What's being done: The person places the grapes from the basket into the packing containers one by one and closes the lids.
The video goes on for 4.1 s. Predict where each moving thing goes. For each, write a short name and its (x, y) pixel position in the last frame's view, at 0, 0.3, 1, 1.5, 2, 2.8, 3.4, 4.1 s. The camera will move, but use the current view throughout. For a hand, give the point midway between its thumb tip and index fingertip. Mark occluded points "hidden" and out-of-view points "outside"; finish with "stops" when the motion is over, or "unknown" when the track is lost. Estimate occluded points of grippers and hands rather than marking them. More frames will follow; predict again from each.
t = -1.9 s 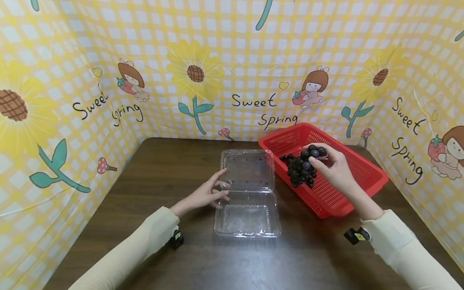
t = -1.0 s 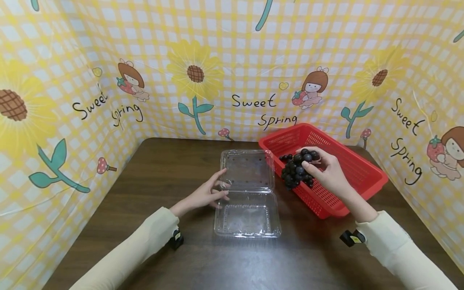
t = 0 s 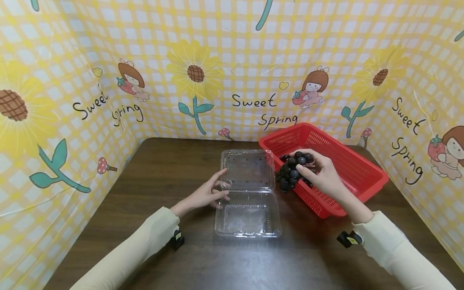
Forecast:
bunch of dark grapes: (292, 171) (292, 172) (285, 174) (281, 177) (278, 180) (275, 182) (271, 183) (268, 185)
right hand: (286, 159) (285, 160) (278, 162) (274, 167) (271, 170) (267, 172) (264, 172) (262, 173)

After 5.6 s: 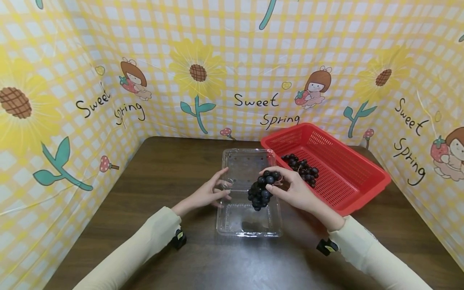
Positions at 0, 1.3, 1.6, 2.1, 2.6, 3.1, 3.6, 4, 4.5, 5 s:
bunch of dark grapes: (262, 190) (256, 194) (253, 196) (250, 199) (247, 202) (246, 203) (244, 204) (242, 206) (239, 209) (237, 209)
right hand: (255, 179) (250, 184) (247, 185) (243, 188) (241, 191) (239, 193) (237, 194) (236, 195) (233, 198) (231, 199)

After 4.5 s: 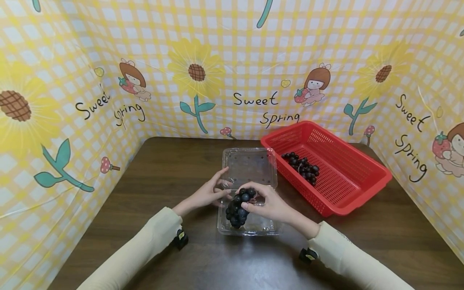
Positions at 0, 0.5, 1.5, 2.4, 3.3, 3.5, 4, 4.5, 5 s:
bunch of dark grapes: (239, 208) (236, 209) (236, 211) (236, 212) (245, 210) (245, 210) (245, 210) (245, 210) (247, 213)

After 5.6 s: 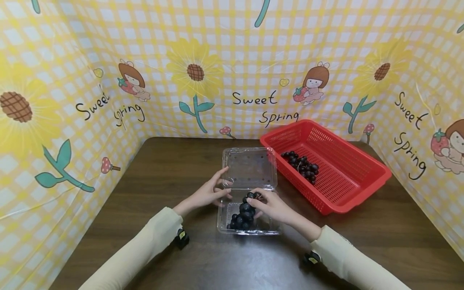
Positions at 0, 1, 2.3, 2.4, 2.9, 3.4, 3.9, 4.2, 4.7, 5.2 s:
right hand: (239, 197) (237, 201) (240, 205) (240, 205) (242, 206) (245, 210) (245, 210) stops

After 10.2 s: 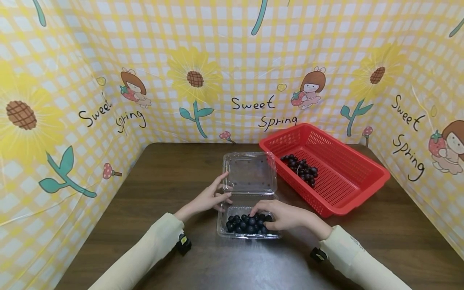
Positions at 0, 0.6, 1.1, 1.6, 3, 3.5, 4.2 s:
right hand: (249, 219) (249, 217) (249, 216) (249, 215) (249, 210) (249, 208) (250, 206)

